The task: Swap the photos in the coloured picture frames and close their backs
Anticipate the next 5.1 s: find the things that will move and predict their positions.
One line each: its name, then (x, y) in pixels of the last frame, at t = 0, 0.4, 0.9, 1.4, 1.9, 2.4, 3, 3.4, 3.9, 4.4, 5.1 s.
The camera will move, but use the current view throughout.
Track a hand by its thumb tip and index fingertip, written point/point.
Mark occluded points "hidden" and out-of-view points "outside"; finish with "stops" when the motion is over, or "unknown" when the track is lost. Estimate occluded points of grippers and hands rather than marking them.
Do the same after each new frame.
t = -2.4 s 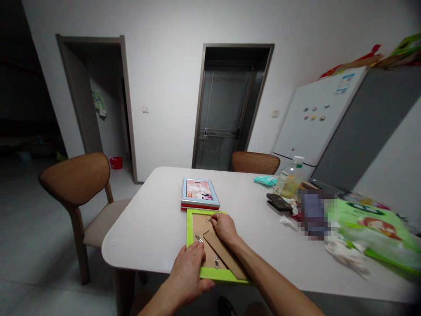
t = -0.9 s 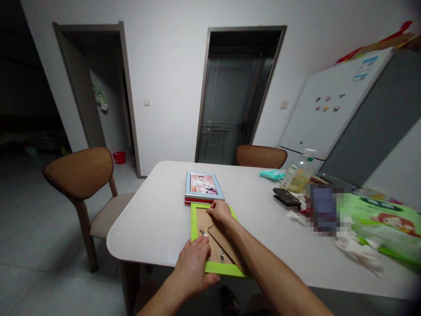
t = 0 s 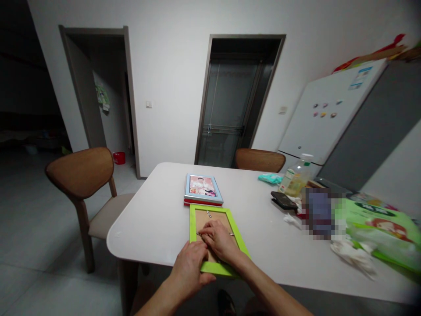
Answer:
green picture frame: (216, 239) (216, 239) (215, 236) (215, 236) (217, 239) (236, 230) (268, 230) (267, 230) (270, 232) (266, 232) (266, 232)
light blue picture frame: (203, 188) (203, 188) (203, 188) (203, 188) (203, 188) (203, 188) (203, 188) (203, 188) (203, 188) (202, 196) (219, 238)
left hand: (213, 283)/(211, 258) (212, 283)/(209, 260) (212, 280)/(210, 254) (212, 279)/(211, 252) (218, 282)/(223, 251) (231, 272)/(231, 247) (250, 247)/(245, 230) (256, 256)/(251, 242) (221, 232)/(217, 221) unknown
right hand: (203, 233)/(198, 234) (207, 234)/(199, 231) (227, 266)/(217, 264) (229, 264)/(215, 263) (246, 246)/(237, 234) (238, 244)/(227, 237) (287, 231)/(286, 219) (289, 232)/(278, 223) (233, 205)/(232, 199) (209, 215)/(203, 208) (241, 226)/(229, 216)

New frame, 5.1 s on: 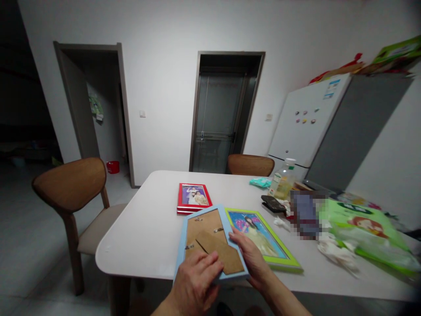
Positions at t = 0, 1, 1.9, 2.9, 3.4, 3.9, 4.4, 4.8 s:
light blue picture frame: (209, 246) (201, 249) (197, 247) (197, 247) (197, 248) (200, 249) stops
brown backing board with stand: (210, 245) (199, 247) (195, 246) (193, 246) (192, 246) (193, 242) (160, 238) (153, 238)
left hand: (213, 286)/(227, 265) (194, 279)/(192, 264) (194, 280)/(191, 268) (194, 279)/(189, 269) (196, 279)/(189, 270) (188, 270)/(184, 243) (151, 235)/(148, 229) (142, 235)/(141, 230)
right hand: (228, 233)/(219, 222) (216, 239)/(211, 237) (201, 267)/(198, 269) (187, 233)/(186, 232) (196, 232)/(195, 226) (204, 249)/(200, 240) (208, 238)/(206, 228) (220, 241)/(217, 227)

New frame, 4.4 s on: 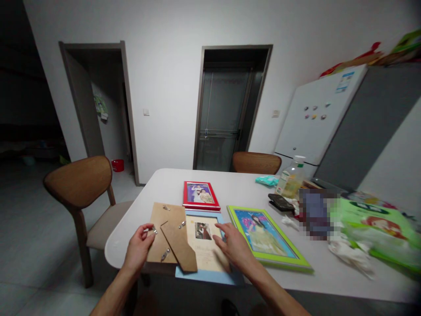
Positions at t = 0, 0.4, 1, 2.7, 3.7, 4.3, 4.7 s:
brown backing board with stand: (168, 234) (161, 234) (156, 236) stops
photo with cream paper insert: (207, 243) (207, 243) (209, 236) (177, 232) (214, 238) (208, 239) (208, 240)
left hand: (158, 232)/(155, 226) (149, 232)/(148, 226) (218, 265)/(215, 237) (183, 265)/(185, 236) (192, 256)/(189, 238) (199, 266)/(200, 250) (198, 260)/(201, 245)
right hand: (215, 235)/(213, 226) (227, 239)/(224, 225) (224, 227)/(227, 211) (192, 234)/(191, 216) (227, 232)/(218, 221) (221, 232)/(220, 230) (220, 235)/(217, 231)

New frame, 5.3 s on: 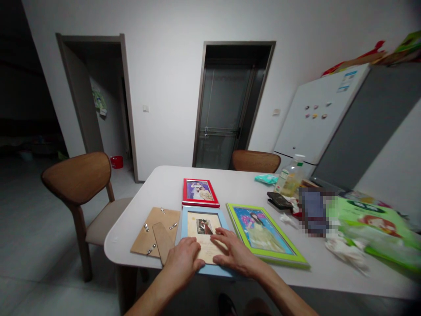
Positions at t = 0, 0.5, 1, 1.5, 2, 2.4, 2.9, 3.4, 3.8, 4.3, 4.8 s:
left hand: (202, 262)/(202, 255) (200, 263)/(199, 247) (200, 261)/(201, 248) (203, 250)/(208, 246) (204, 247)/(212, 243) (204, 252)/(211, 246) (203, 257)/(208, 247) (202, 256)/(206, 250) (202, 253)/(208, 253) (202, 259)/(206, 255) (202, 259)/(205, 257)
right hand: (215, 261)/(210, 239) (223, 264)/(217, 246) (226, 264)/(219, 248) (229, 261)/(220, 242) (232, 248)/(218, 237) (234, 252)/(221, 238) (228, 257)/(219, 239) (229, 258)/(221, 241) (230, 257)/(222, 242) (228, 259)/(221, 245) (230, 261)/(221, 247)

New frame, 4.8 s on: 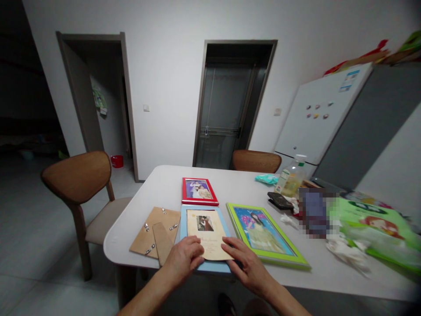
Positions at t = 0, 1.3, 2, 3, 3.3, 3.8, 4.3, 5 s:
brown backing board with stand: (157, 232) (157, 232) (155, 234) (199, 235) (200, 235) (200, 234) (200, 234) (204, 238)
left hand: (202, 259)/(205, 257) (200, 264)/(199, 254) (149, 259)/(149, 238) (203, 283)/(200, 252) (201, 278)/(197, 262) stops
right hand: (230, 261)/(221, 247) (211, 242)/(206, 235) (163, 252)/(159, 230) (216, 255)/(208, 242) (216, 253)/(208, 242) (206, 258)/(201, 257) (208, 266)/(200, 265) (218, 232)/(216, 237)

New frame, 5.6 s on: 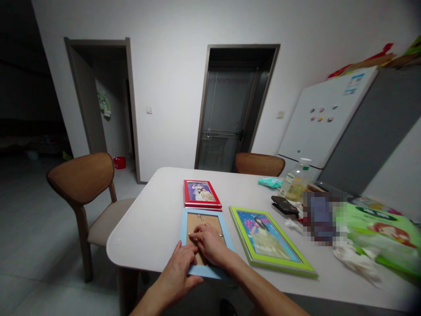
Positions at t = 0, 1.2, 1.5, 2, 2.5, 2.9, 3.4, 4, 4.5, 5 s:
light blue picture frame: (207, 241) (204, 241) (208, 243) (222, 240) (273, 221) (273, 227) (271, 233) stops
brown backing board with stand: (206, 241) (203, 242) (206, 243) (219, 239) (256, 215) hidden hidden hidden hidden hidden
red picture frame: (201, 193) (201, 193) (201, 193) (201, 193) (201, 193) (201, 193) (201, 193) (202, 192) (201, 210) (212, 227)
left hand: (200, 284)/(198, 267) (195, 277)/(200, 252) (201, 286)/(206, 264) (213, 278)/(218, 261) (264, 256)/(250, 238) (254, 234)/(241, 212) (249, 248)/(245, 228) (196, 221)/(190, 216) (202, 218)/(202, 216) (210, 257)/(221, 239)
right hand: (196, 239)/(191, 243) (200, 211)/(203, 208) (207, 208)/(209, 205) (245, 232)/(239, 234) unknown

